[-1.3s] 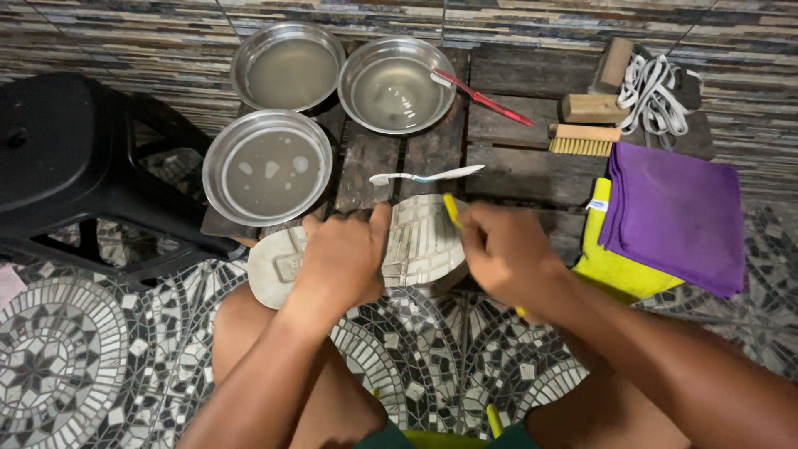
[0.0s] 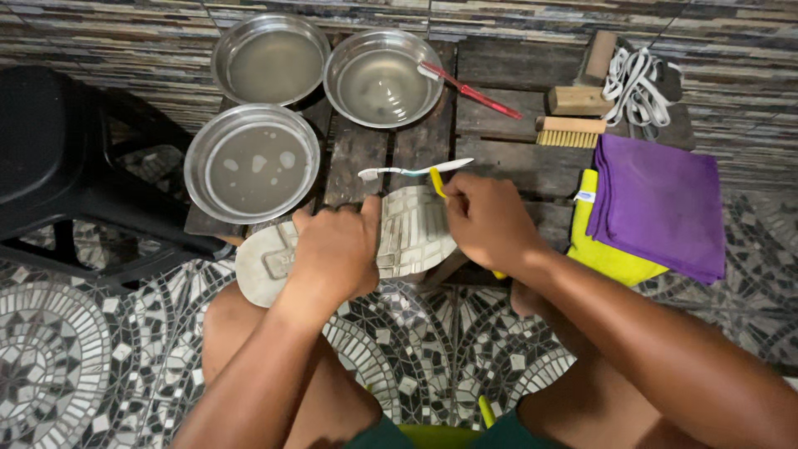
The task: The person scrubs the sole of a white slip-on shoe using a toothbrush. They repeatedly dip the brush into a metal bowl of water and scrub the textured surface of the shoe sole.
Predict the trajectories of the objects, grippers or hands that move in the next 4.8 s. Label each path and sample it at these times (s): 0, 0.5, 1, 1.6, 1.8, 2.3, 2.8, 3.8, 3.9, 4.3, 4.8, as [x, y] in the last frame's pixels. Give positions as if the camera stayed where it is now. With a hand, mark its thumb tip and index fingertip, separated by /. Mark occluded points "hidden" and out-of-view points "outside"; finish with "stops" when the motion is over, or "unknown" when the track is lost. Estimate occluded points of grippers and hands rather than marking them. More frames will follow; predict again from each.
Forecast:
yellow toothbrush: [466, 223] [481, 246] [481, 253] [522, 173] [491, 188] [486, 175] [468, 182] [461, 156] [454, 165] stops
left hand: [360, 260]/[366, 218] [361, 263]/[365, 217] [362, 270]/[365, 215] [354, 275]/[361, 223] [355, 276]/[363, 224] [359, 282]/[362, 225] [355, 272]/[364, 227] [349, 273]/[369, 237] stops
right hand: [450, 202]/[442, 203] [462, 216]/[454, 227] [461, 233]/[452, 233] [492, 164]/[482, 161] [451, 201]/[453, 198] [450, 183]/[456, 191] [430, 196]/[432, 194] [427, 188]/[440, 181] [421, 202]/[432, 194] [430, 191]/[440, 191] [428, 189]/[442, 186]

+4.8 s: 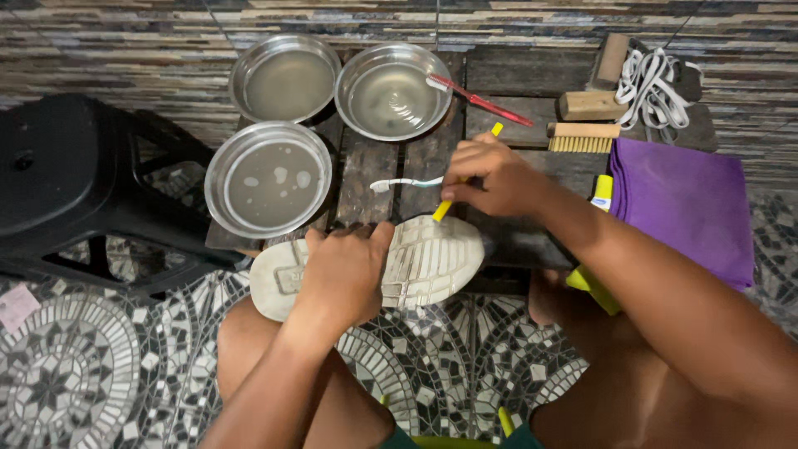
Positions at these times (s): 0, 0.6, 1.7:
yellow toothbrush: [468, 172] [479, 161] [487, 194]
right hand: [438, 199]/[451, 195] [443, 183]/[457, 192] [446, 217]/[455, 215]

